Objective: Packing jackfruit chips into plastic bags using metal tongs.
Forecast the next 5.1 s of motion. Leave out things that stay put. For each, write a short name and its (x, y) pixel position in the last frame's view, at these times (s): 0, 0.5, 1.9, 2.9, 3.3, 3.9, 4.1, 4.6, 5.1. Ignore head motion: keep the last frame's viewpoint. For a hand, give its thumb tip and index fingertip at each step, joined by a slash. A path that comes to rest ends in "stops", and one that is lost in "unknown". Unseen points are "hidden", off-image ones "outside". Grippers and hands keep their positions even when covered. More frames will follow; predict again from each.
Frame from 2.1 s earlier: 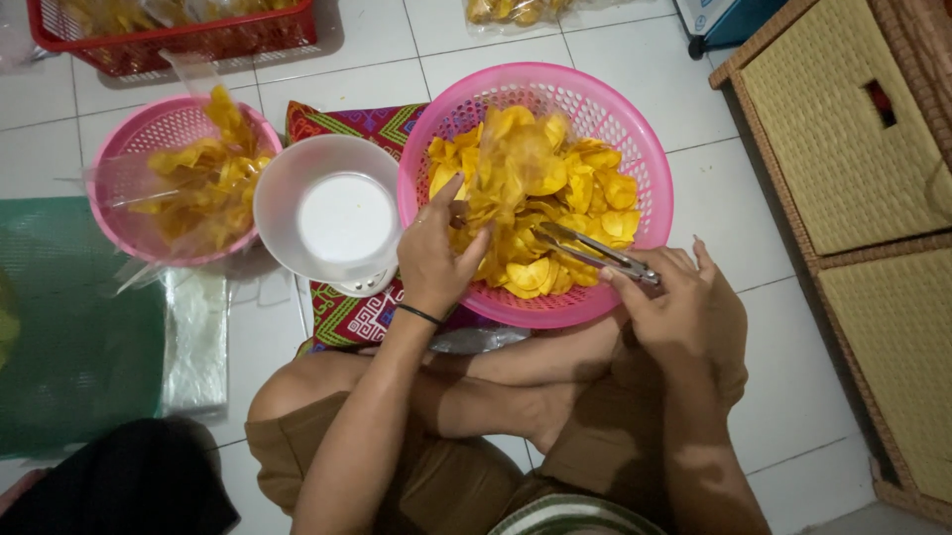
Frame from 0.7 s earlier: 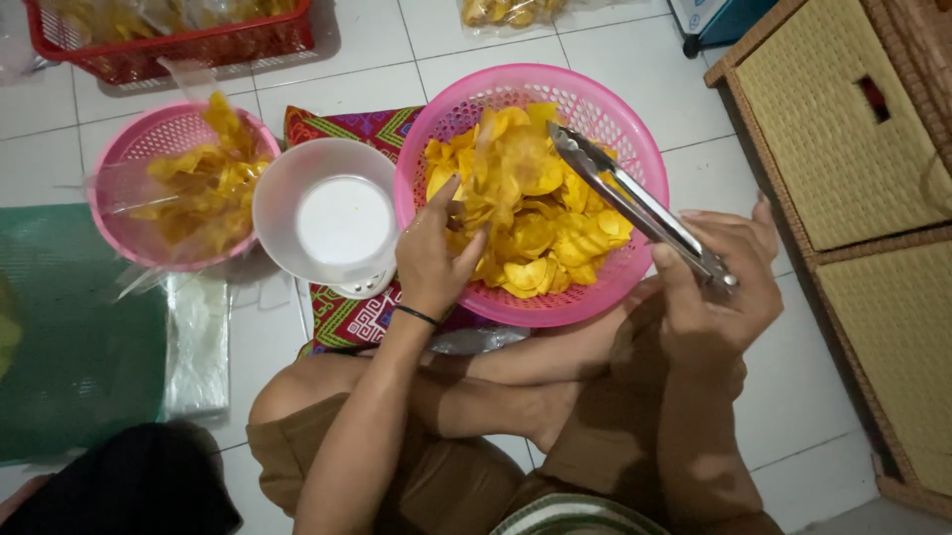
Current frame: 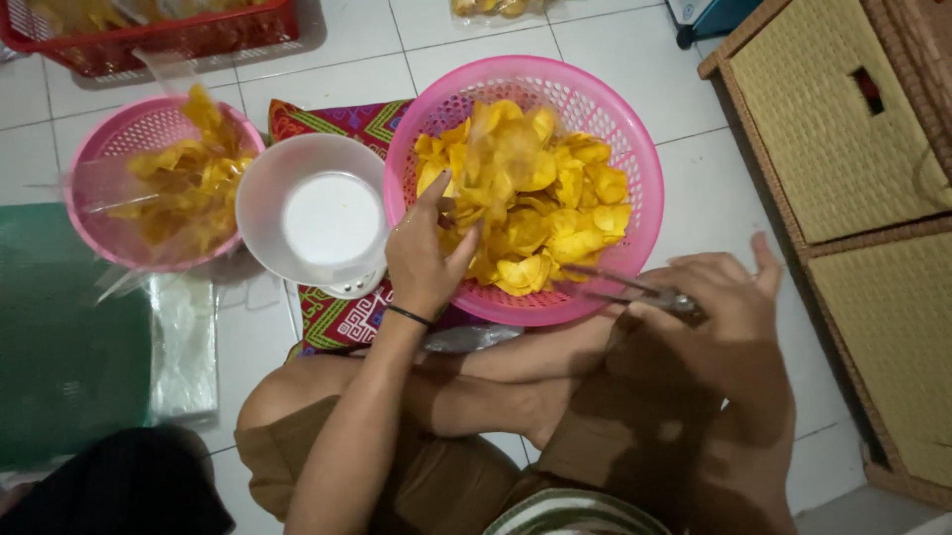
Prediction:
metal tongs: (632, 290) (591, 271) (562, 270) (571, 275) (603, 265) (694, 212) (653, 215) (667, 208) (598, 267)
right hand: (629, 317)/(644, 283) (589, 287)/(599, 270) (565, 289)/(578, 266) (585, 295)/(600, 271) (617, 287)/(636, 265) (705, 248)/(753, 234) (664, 249)/(702, 233) (697, 223)/(721, 228) (617, 289)/(628, 259)

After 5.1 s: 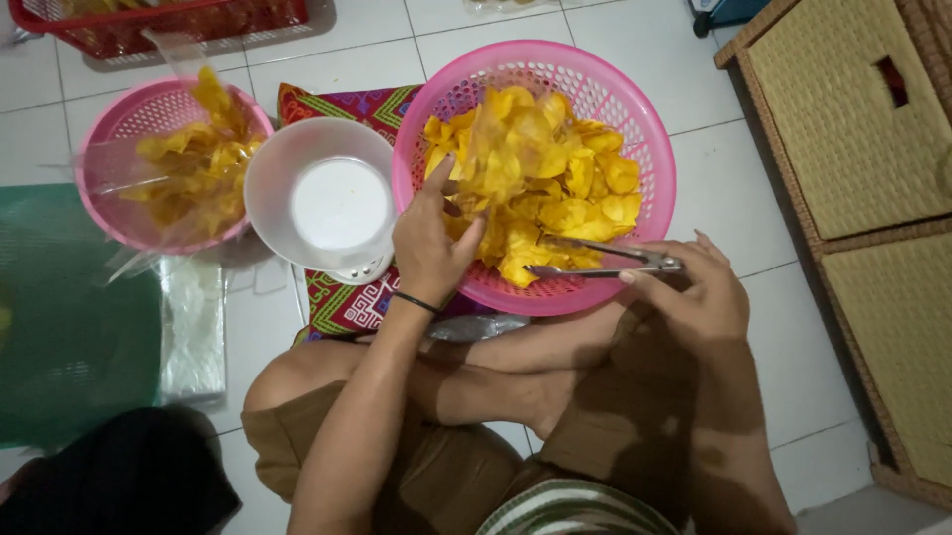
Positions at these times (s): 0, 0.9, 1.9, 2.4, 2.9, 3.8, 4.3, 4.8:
metal tongs: (604, 260) (591, 265) (677, 196) (662, 197) (696, 191) (590, 224) (583, 229) (583, 229)
clear plastic bag of chips: (494, 155) (495, 155) (500, 155) (502, 155) (491, 151) (423, 164) (427, 181) (437, 181)
left hand: (477, 215)/(445, 158) (477, 215)/(445, 159) (476, 221)/(445, 160) (476, 219)/(447, 161) (470, 216)/(439, 158) (413, 168)/(389, 128) (461, 197)/(403, 142) (475, 211)/(444, 166)
right hand: (623, 282)/(635, 252) (609, 278)/(623, 252) (706, 230)/(731, 211) (687, 237)/(705, 214) (732, 236)/(753, 219) (596, 245)/(619, 234) (585, 249)/(607, 234) (586, 248)/(606, 234)

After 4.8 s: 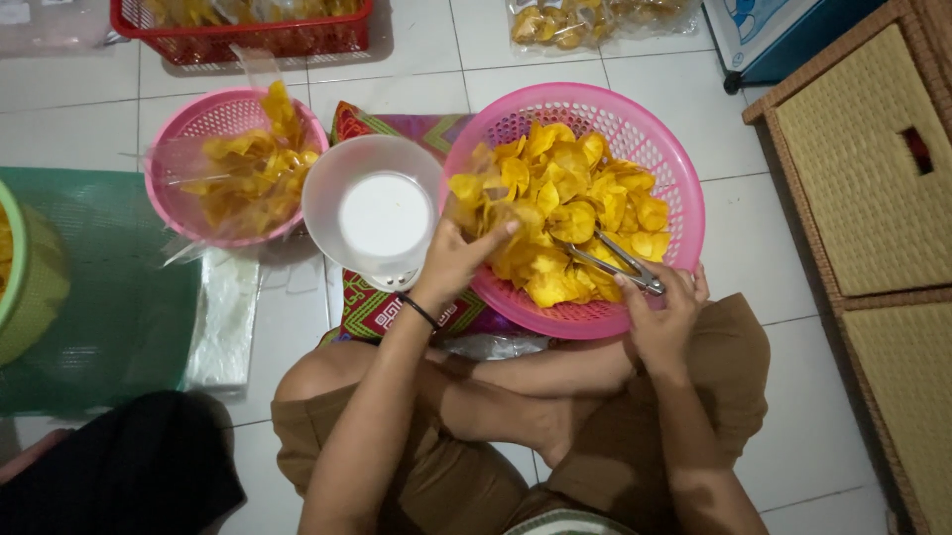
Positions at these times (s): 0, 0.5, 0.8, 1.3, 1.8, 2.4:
clear plastic bag of chips: (483, 201) (479, 203) (450, 205) (191, 193) (198, 201) (198, 149)
left hand: (516, 232)/(491, 188) (496, 213)/(487, 189) (459, 186)/(455, 159) (115, 146)/(151, 127) (144, 153)/(151, 143) (99, 109)/(107, 98)

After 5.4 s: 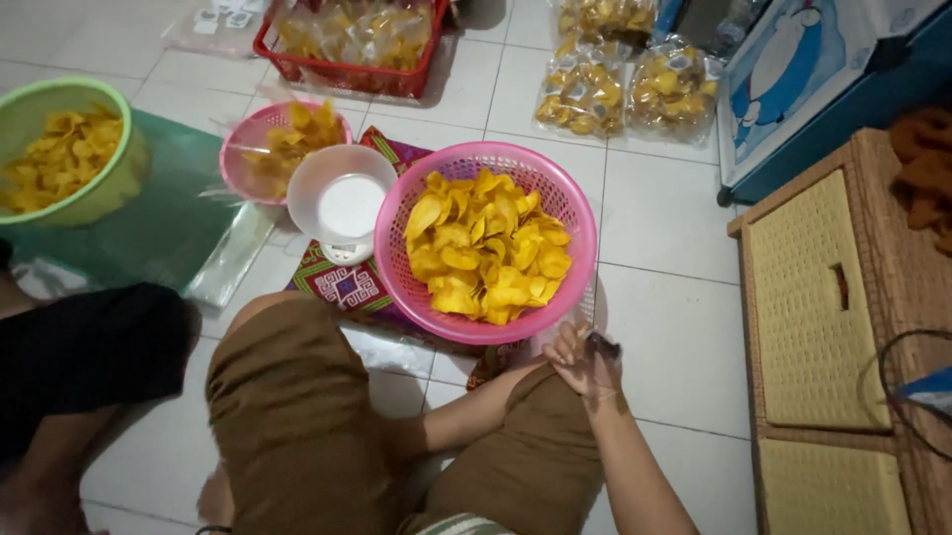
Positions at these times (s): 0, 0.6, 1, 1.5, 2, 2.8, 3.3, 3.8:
metal tongs: (599, 345) (628, 337) (620, 254) (527, 285) (459, 361) hidden hidden hidden
large pink colander of chips: (485, 242) (485, 242) (485, 242) (485, 242) (485, 242) (508, 242) (498, 252) (514, 243)
colorful patterned cushion: (372, 253) (372, 253) (372, 253) (372, 253) (372, 253) (405, 239) (393, 258) (402, 257)
white kitchen scale with bowl: (344, 202) (344, 202) (344, 202) (344, 202) (344, 202) (368, 194) (354, 219) (365, 223)
left hand: (196, 486)/(195, 517) (212, 478)/(225, 507) (232, 471)/(258, 488) (430, 349)/(407, 300) (472, 379)/(461, 321) (332, 251)/(329, 259) (317, 265)/(318, 283) (342, 267)/(333, 286)
right hand: (602, 336)/(586, 335) (651, 329)/(624, 325) (639, 276)/(610, 272) (558, 303)/(539, 302) (455, 405)/(471, 350) (647, 280)/(642, 279) (634, 273)/(625, 282) (619, 262)/(616, 286)

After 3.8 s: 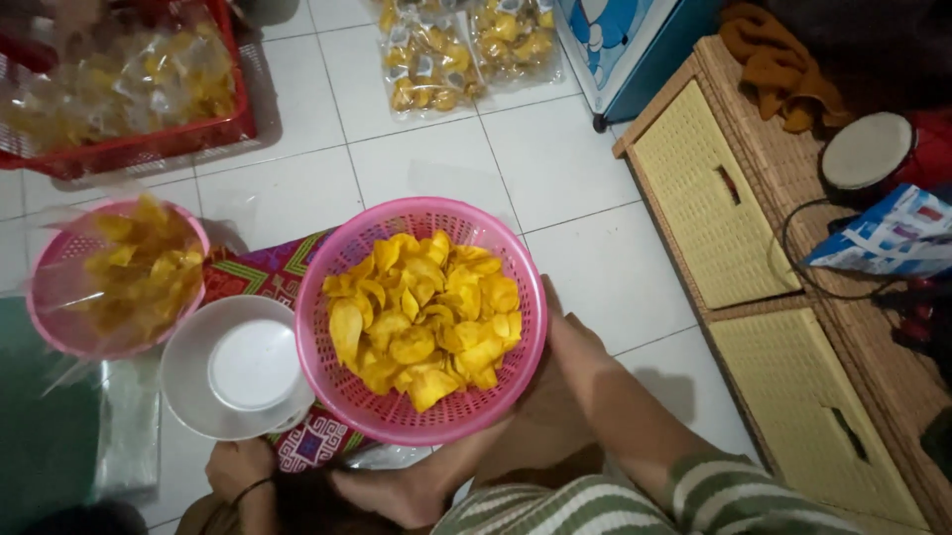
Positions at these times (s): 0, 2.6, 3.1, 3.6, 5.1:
metal tongs: hidden (564, 287) (571, 299) (636, 278) (520, 445)
empty clear plastic bag: hidden (535, 258) (559, 255) (605, 216) (444, 335)
colorful patterned cushion: (305, 374) (302, 394) stops
right hand: (539, 307)/(544, 321) (535, 289)/(535, 290) (541, 300)/(541, 300) (599, 286)/(605, 278) (520, 407)/(511, 397)

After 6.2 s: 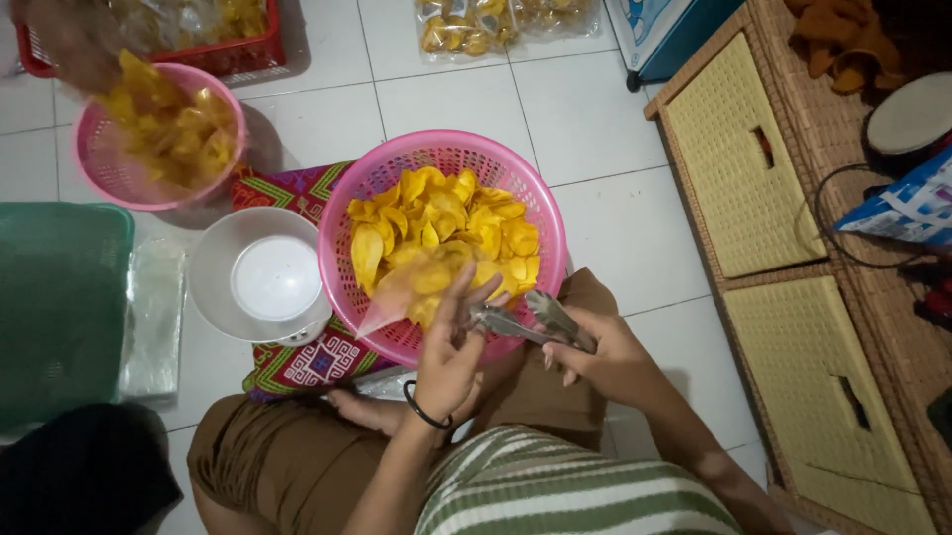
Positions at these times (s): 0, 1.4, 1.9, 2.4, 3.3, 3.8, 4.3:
metal tongs: (535, 324) (556, 316) (556, 315) (550, 300) (509, 327) (526, 338) (511, 327)
empty clear plastic bag: (416, 294) (442, 290) (467, 285) (473, 275) (444, 298) (400, 291) (431, 301)
left hand: (486, 338)/(469, 265) (494, 325)/(485, 288) (503, 328)/(493, 297) (549, 371)/(545, 330) (458, 289)/(465, 258) (415, 289)/(416, 249) (488, 303)/(494, 282)
right hand: (554, 350)/(536, 322) (566, 350)/(558, 336) (558, 347)/(546, 316) (560, 328)/(553, 300) (552, 340)/(527, 330) (555, 352)/(556, 361) (534, 350)/(536, 358)

